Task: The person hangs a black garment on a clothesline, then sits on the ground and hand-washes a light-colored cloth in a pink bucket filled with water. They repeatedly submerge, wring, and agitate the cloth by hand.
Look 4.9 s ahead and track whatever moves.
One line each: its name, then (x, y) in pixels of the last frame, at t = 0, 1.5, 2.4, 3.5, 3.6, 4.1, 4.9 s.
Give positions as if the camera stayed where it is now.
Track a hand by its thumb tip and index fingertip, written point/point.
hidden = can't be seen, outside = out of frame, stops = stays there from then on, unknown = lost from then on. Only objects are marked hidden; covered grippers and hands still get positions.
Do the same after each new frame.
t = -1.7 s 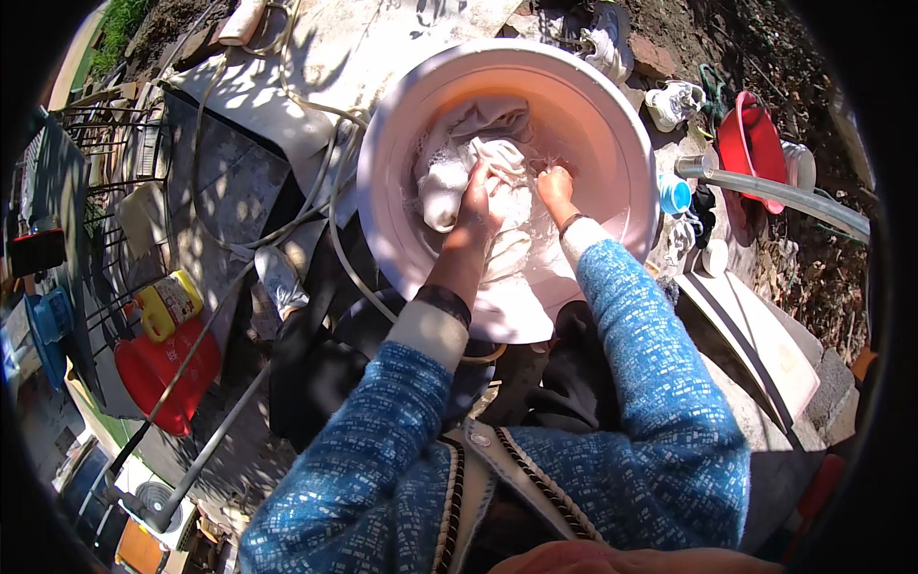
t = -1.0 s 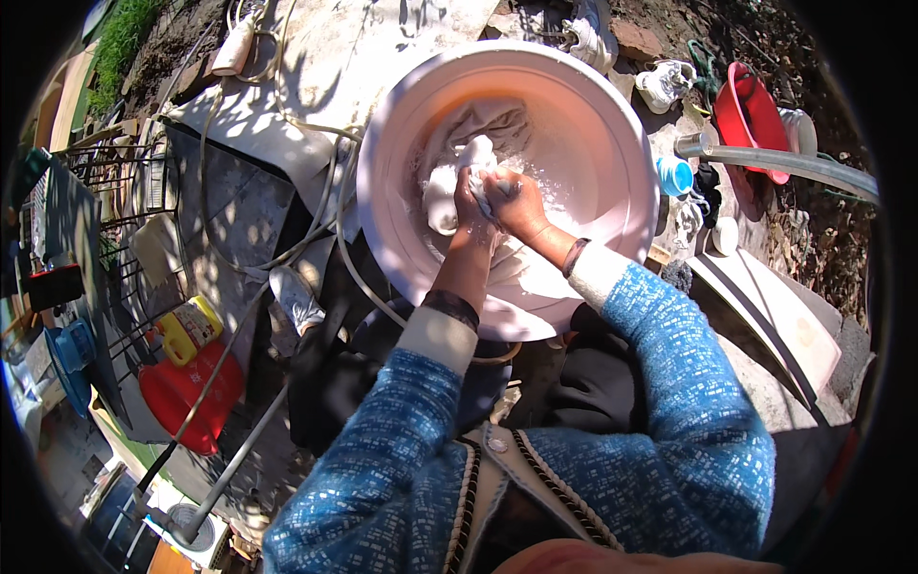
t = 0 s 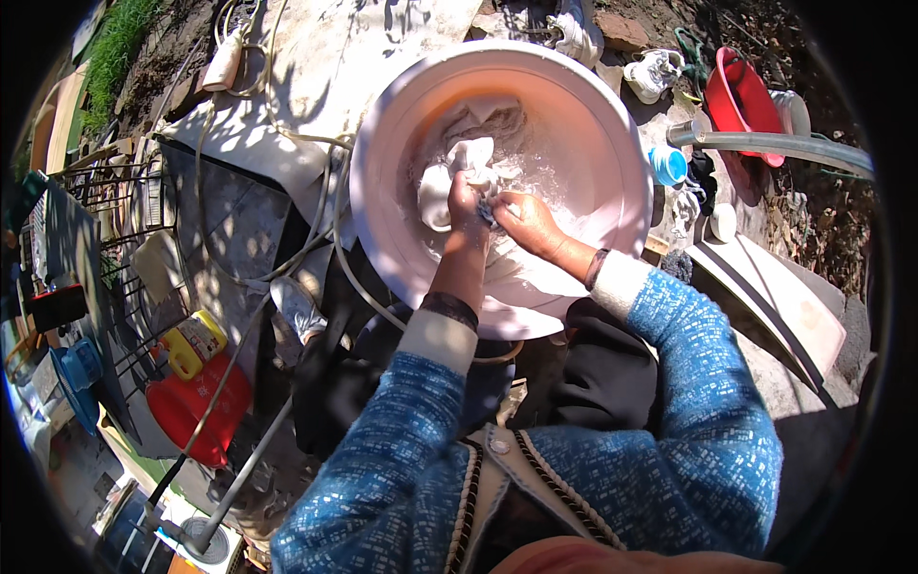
light-colored wet cloth: (476, 172) (496, 168) (476, 171) (481, 177) (494, 187) (472, 172) (480, 180)
left hand: (471, 172)/(484, 163) (477, 156)/(467, 142) (473, 162)/(485, 144) (454, 159)/(466, 149) (459, 162)/(455, 152) (462, 156)/(484, 150) (475, 145)/(494, 147)
right hand: (500, 196)/(504, 202) (532, 154)/(546, 157) (480, 178)/(490, 181) (502, 154)/(514, 158) (525, 146)/(538, 145) (467, 189)/(481, 195) (524, 157)/(528, 130)

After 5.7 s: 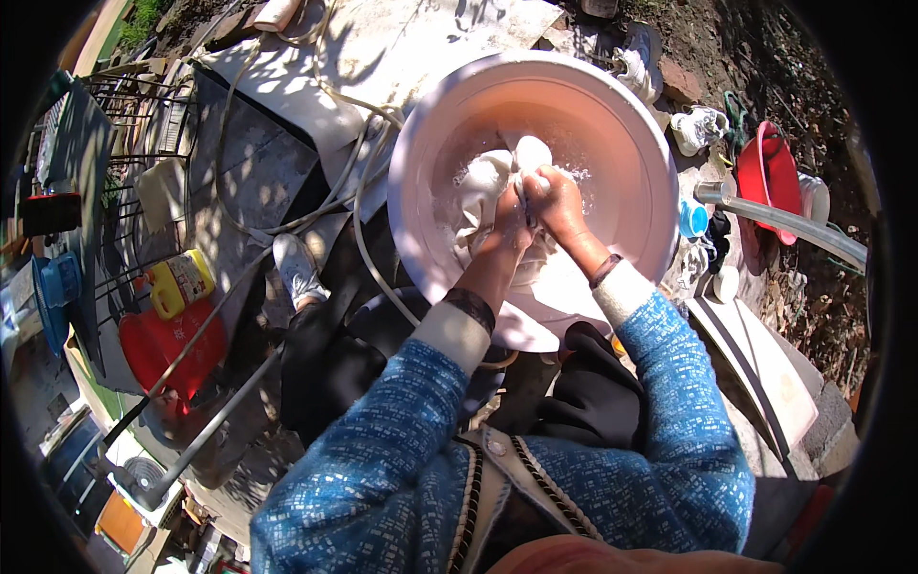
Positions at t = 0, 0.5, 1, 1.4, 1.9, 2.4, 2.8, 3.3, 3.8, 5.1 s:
light-colored wet cloth: (505, 194) (514, 202) (540, 239) (530, 260) (562, 225) (546, 217) (543, 209) (523, 231) (538, 238) (526, 219)
left hand: (521, 169)/(535, 166) (528, 166)/(538, 163) (538, 175)/(579, 189) (523, 236)/(540, 184) (531, 201)/(515, 175) (510, 184)/(495, 153) (524, 192)/(506, 166) (493, 194)/(491, 174) (485, 228)/(483, 192) (496, 185)/(486, 167)
right hand: (525, 178)/(533, 181) (551, 194)/(558, 181) (574, 230)/(585, 229) (607, 270)/(603, 253) (665, 171)/(652, 158) (594, 212)/(603, 167) (612, 188)/(619, 166) (612, 218)/(642, 193) (636, 247)/(636, 203) (622, 192)/(607, 178)

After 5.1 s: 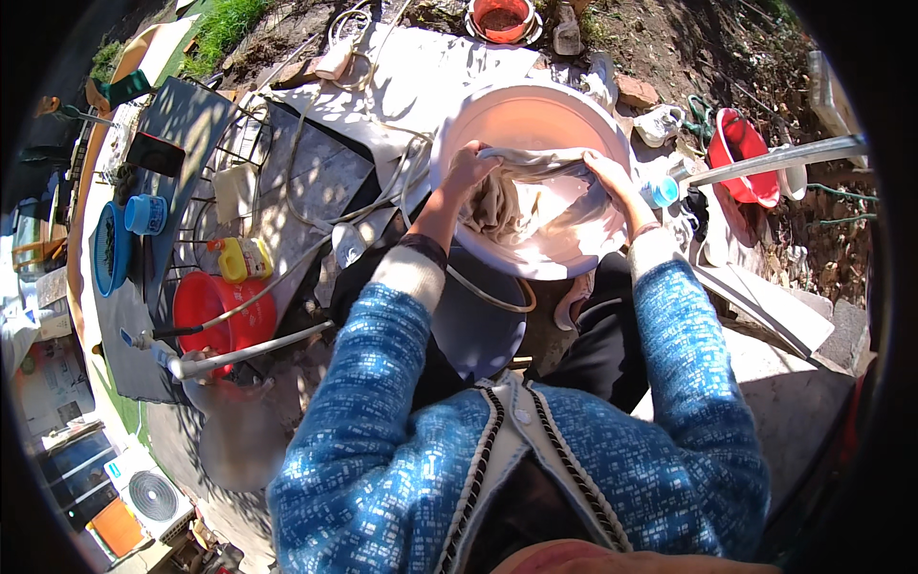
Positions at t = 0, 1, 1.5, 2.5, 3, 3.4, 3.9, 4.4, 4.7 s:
light-colored wet cloth: (524, 184) (517, 191) (520, 194) (498, 184) (517, 198) (500, 183) (526, 195) (503, 189) (500, 190)
left hand: (500, 160)/(493, 153) (493, 146)/(500, 159) (486, 151)/(503, 159) (497, 158)/(512, 154) (534, 177)/(514, 165) (516, 167)/(520, 164) (522, 160)/(525, 164) (506, 165)/(518, 168) (517, 166)/(529, 168)
right hand: (584, 153)/(576, 151) (545, 166)/(554, 162) (550, 185)/(551, 190) (512, 157)/(517, 167) (546, 176)/(549, 179) (519, 157)/(530, 165) (550, 151)/(561, 155) (518, 180)/(525, 185) (514, 164)/(521, 172)

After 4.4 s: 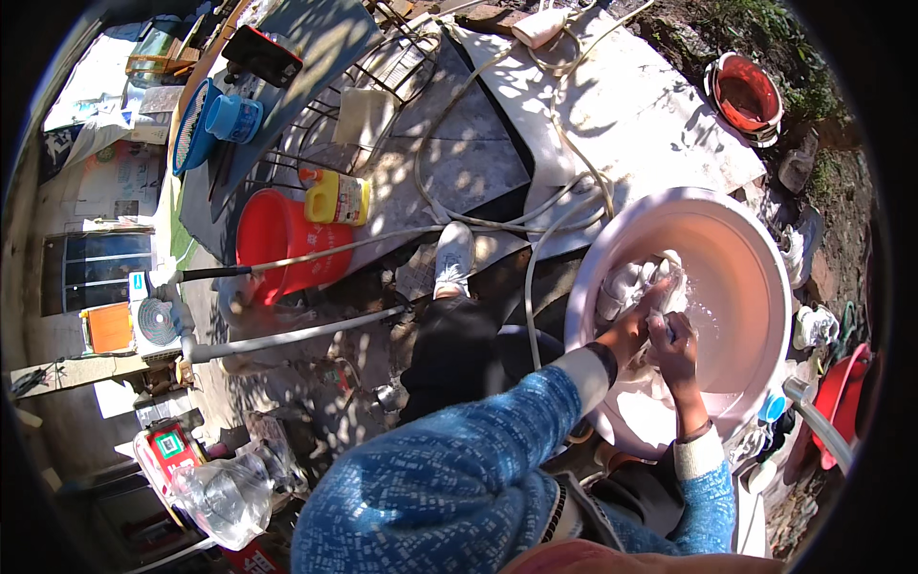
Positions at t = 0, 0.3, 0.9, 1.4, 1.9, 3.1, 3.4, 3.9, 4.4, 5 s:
light-colored wet cloth: (645, 309) (642, 303) (649, 310) (649, 295) (653, 297) (652, 318) (656, 300) (663, 315) (645, 322) (661, 319)
left hand: (666, 286)/(675, 297) (676, 290)/(685, 299) (669, 271)/(685, 285) (660, 270)/(675, 285) (665, 276)/(675, 286) (667, 265)/(684, 271) (663, 268)/(681, 272) (684, 293)/(691, 292) (641, 304)/(640, 309) (665, 283)/(677, 289)
right hand: (667, 314)/(669, 320) (675, 290)/(675, 299) (672, 311)/(679, 308) (636, 313)/(648, 309) (641, 312)/(650, 313) (681, 300)/(686, 298) (644, 314)/(649, 314) (701, 315)/(703, 324) (676, 293)/(679, 295) (683, 287)/(676, 296)

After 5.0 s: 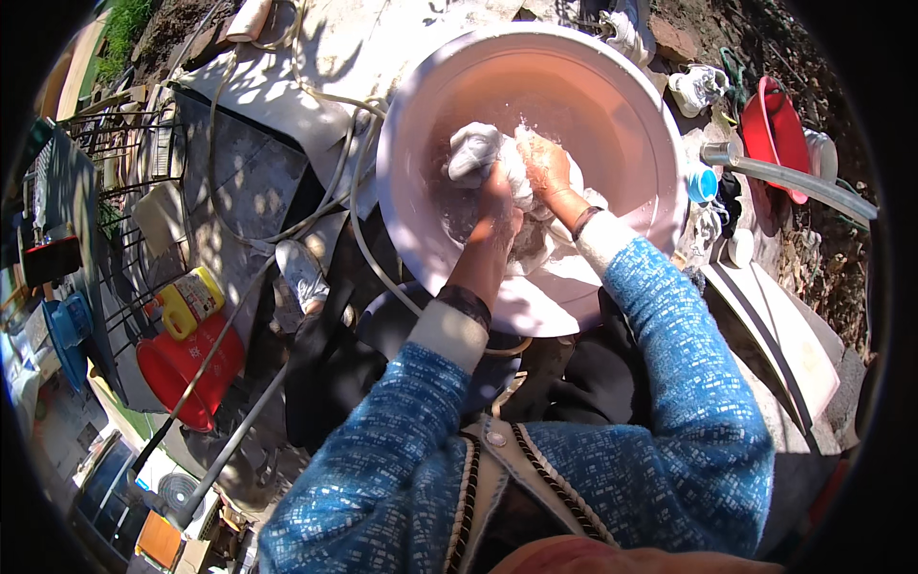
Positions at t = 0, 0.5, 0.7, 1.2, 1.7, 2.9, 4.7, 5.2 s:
light-colored wet cloth: (514, 187) (522, 182) (514, 190) (520, 185) (536, 174) (542, 195) (515, 182) (518, 196)
left hand: (492, 152)/(512, 147) (508, 161)/(496, 161) (469, 144)/(471, 154) (490, 154)/(508, 144) (507, 182)/(487, 174) (468, 186)/(462, 191) (452, 142)/(480, 131) (448, 156)/(475, 146)
right hand: (511, 142)/(514, 154) (522, 130)/(538, 108) (514, 139)/(524, 135) (503, 127)/(509, 130) (587, 118)/(575, 104) (589, 157)/(601, 149) (513, 102)/(530, 113) (517, 139)/(529, 135)

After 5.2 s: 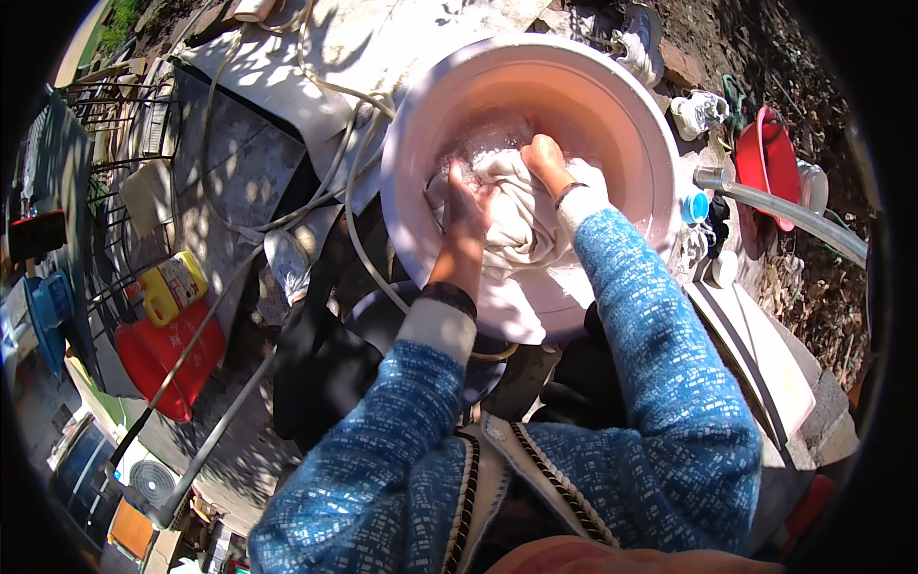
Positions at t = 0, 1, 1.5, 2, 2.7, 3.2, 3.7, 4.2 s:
left hand: (449, 158)/(476, 150) (463, 145)/(487, 136) (452, 159)/(478, 150) (450, 163)/(469, 154) (449, 162)/(466, 155) (459, 152)/(494, 145) (475, 156)/(501, 159) (460, 171)/(440, 168)
right hand: (516, 146)/(528, 144) (513, 118)/(529, 123) (512, 139)/(536, 143) (515, 141)/(539, 150) (519, 142)/(542, 151) (500, 171)/(510, 158) (491, 161)/(505, 160) (506, 134)/(543, 129)

